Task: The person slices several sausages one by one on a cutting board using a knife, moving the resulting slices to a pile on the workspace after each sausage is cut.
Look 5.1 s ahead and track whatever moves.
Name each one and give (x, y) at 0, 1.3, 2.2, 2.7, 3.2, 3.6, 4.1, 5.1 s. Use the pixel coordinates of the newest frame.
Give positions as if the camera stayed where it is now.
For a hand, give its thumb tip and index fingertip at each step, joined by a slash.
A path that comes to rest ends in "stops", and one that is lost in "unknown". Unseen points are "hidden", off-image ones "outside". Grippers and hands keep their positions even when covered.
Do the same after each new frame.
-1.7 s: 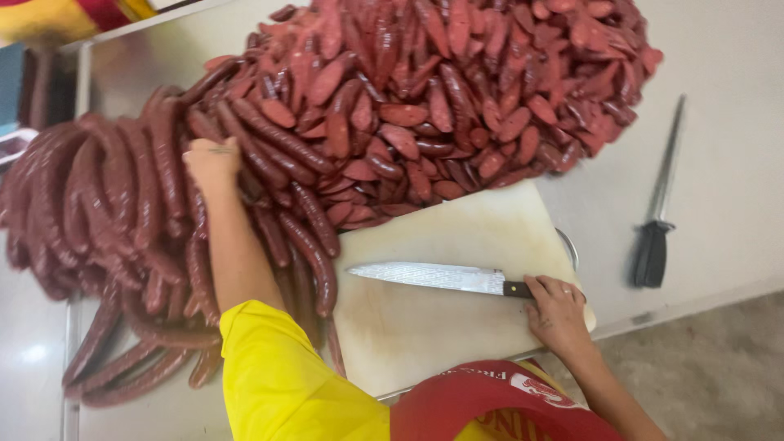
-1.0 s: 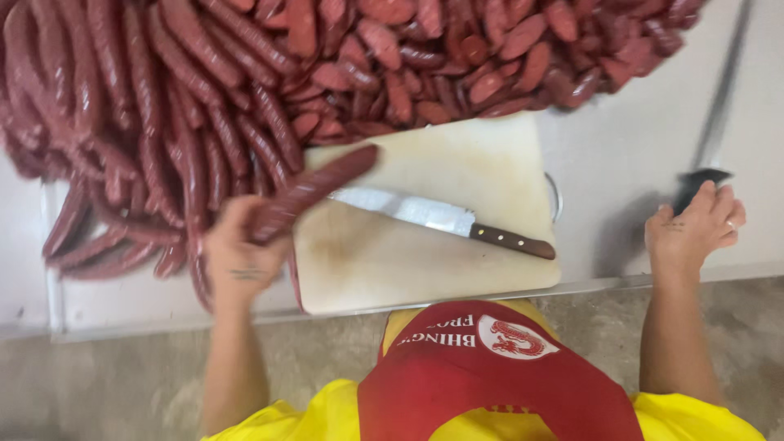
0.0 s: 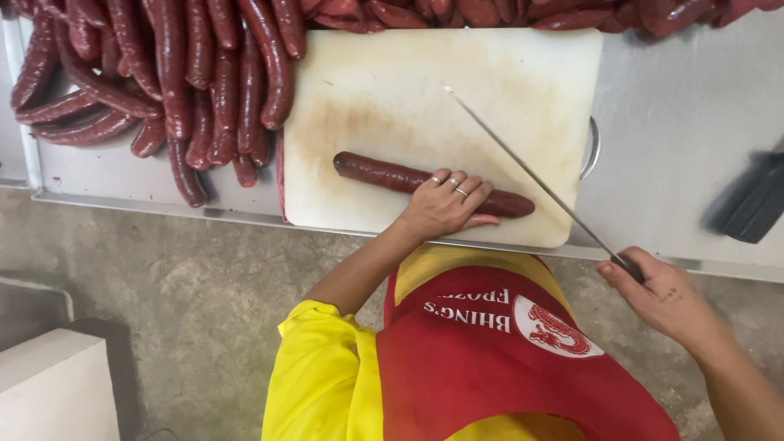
large kitchen knife with dark wooden handle: (545, 187) (531, 224) (507, 211) (523, 243) (524, 240) (478, 220) (502, 237) (454, 209)
dark red sausage: (431, 185) (427, 194) (430, 191) (431, 192) (433, 192) (429, 190) (431, 186) (461, 197)
left hand: (496, 218)/(483, 185) (485, 222)/(477, 221) (475, 216)/(468, 213) (474, 216)/(469, 215) (450, 212)/(443, 208) (450, 210)/(442, 205) (431, 205)/(419, 197) (451, 235)/(433, 207)
right hand: (610, 268)/(620, 276) (615, 286)/(624, 287) (563, 256)/(579, 273) (593, 305)/(617, 311) (598, 298)/(596, 287) (551, 274)/(572, 286) (581, 297)/(582, 291) (528, 256)/(535, 264)

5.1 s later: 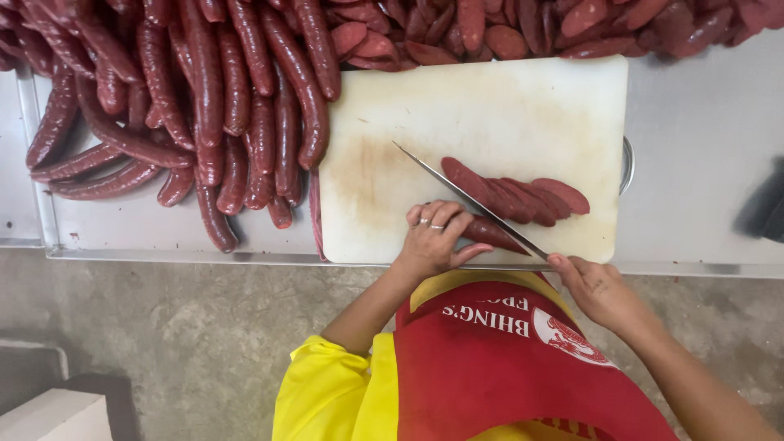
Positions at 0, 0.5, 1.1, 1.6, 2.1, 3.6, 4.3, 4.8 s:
large kitchen knife with dark wooden handle: (496, 220) (538, 270) (543, 276) (429, 203) (534, 282) (553, 253) outside (627, 122)
dark red sausage: (496, 208) (502, 204) (499, 205) (493, 200) (490, 204) (461, 186) hidden hidden
left hand: (487, 246)/(469, 219) (489, 241)/(488, 232) (465, 236)/(461, 228) (458, 234)/(454, 227) (444, 231)/(438, 222) (513, 214)/(436, 191) outside outside
right hand: (561, 264)/(564, 271) (604, 323)/(617, 331) (624, 333)/(607, 308) (498, 254)/(500, 245) (608, 345)/(607, 329) (600, 273)/(611, 322) outside/(583, 73) (649, 188)/(600, 227)

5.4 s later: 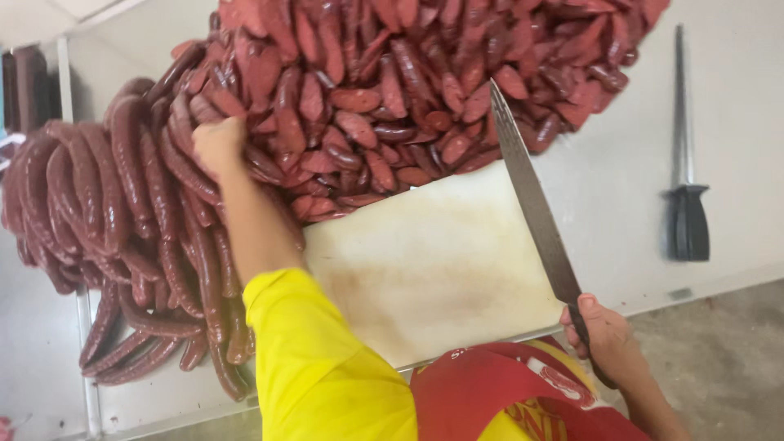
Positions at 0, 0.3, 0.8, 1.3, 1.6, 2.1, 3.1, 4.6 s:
large kitchen knife with dark wooden handle: (548, 239) (585, 229) (512, 290) (489, 305) (447, 285) (479, 290) (495, 303) (416, 281)
dark red sausage: (211, 118) (318, 165) (421, 289) (415, 285) (412, 283) (415, 280) (417, 279) (423, 274)
left hand: (232, 118)/(210, 116) (332, 206)/(313, 193) (457, 299)/(455, 286) (469, 302)/(464, 298) (465, 299)/(457, 299) (456, 295)/(450, 293) (439, 296)/(431, 291) (428, 292)/(420, 286)
right hand: (589, 293)/(568, 319) (627, 296)/(602, 320) (581, 313)/(589, 325) (556, 330)/(576, 336) (507, 308)/(528, 313) (529, 315)/(525, 303) (548, 321)/(567, 332) (471, 304)/(492, 313)

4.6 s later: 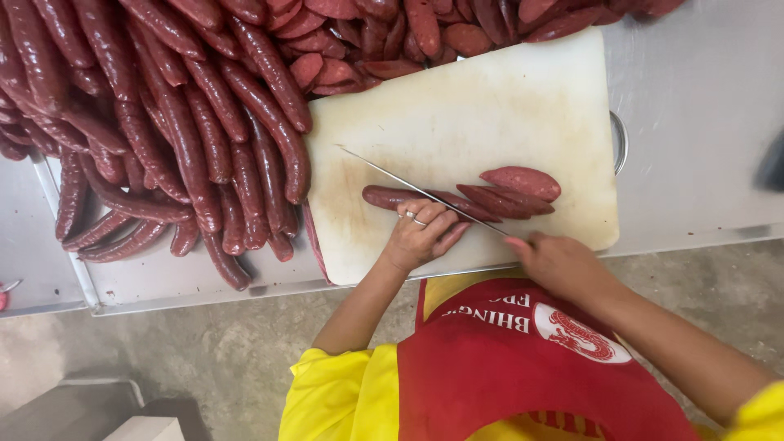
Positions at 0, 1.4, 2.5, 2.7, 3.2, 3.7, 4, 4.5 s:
large kitchen knife with dark wooden handle: (447, 205) (547, 241) (574, 280) (563, 277) (495, 228) (537, 264) (429, 201) (657, 227)
dark red sausage: (459, 200) (496, 194) (500, 197) (498, 197) (497, 194) (498, 195) (501, 193) (494, 193)
left hand: (462, 223)/(454, 216) (500, 237)/(497, 227) (482, 240)/(479, 232) (483, 242)/(479, 232) (473, 236)/(467, 228) (465, 233)/(463, 224) (466, 236)/(462, 228) (459, 231)/(439, 220)
right hand: (515, 242)/(538, 253) (629, 288)/(643, 299) (652, 331)/(655, 315) (644, 333)/(671, 340) (561, 266)/(572, 262) (616, 316)/(637, 316) (492, 242)/(522, 253) (712, 255)/(705, 317)

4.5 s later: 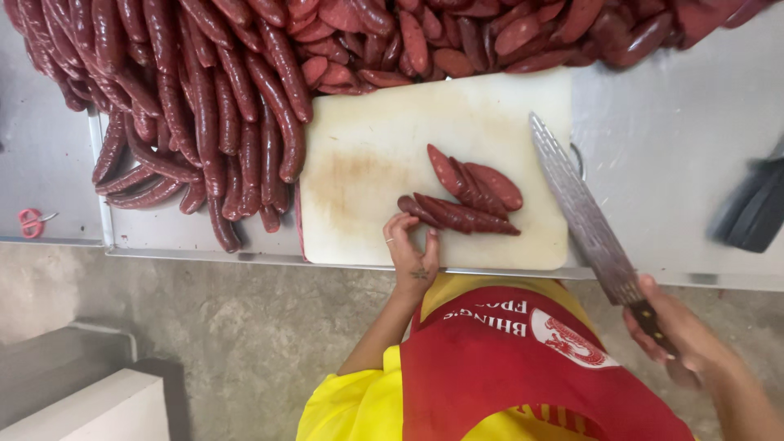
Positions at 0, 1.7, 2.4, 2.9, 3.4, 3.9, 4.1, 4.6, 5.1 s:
large kitchen knife with dark wooden handle: (603, 247) (632, 113) (602, 157) (529, 235) (468, 209) (547, 270) (498, 238) (538, 255) (428, 193)
dark red sausage: hidden hidden (450, 197) (438, 212) (433, 208) (435, 208) (435, 208) (441, 209) (446, 204)
left hand: (432, 230)/(415, 217) outside (430, 201)/(411, 177) (492, 237)/(490, 227) (496, 237)/(492, 233) (483, 232)/(477, 229) (481, 232)/(477, 227) (467, 229)/(460, 224) (467, 230)/(462, 223)
right hand: (644, 276)/(635, 331) (642, 201)/(611, 227) (644, 250)/(613, 270) (602, 286)/(613, 292) (533, 251)/(553, 264) (620, 319)/(643, 329) (558, 277)/(581, 288) (617, 310)/(609, 295) (491, 237)/(515, 249)

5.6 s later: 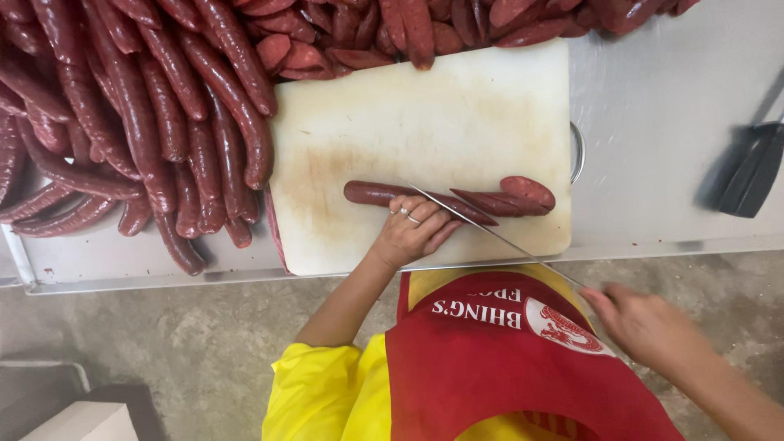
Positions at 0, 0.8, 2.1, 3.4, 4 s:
large kitchen knife with dark wooden handle: (521, 249) (516, 246) (491, 229) (517, 261) (408, 203)
dark red sausage: (443, 202) (450, 195) (475, 201) (473, 196) (471, 195)
left hand: (455, 221)/(450, 214) (435, 212)/(426, 205) (459, 233)/(452, 219) (437, 227)/(433, 221) (430, 225)/(429, 219)
right hand: (581, 291)/(600, 295) (591, 299)/(610, 308) (564, 268)/(586, 280) (594, 314)/(618, 319) (472, 240)/(501, 248)

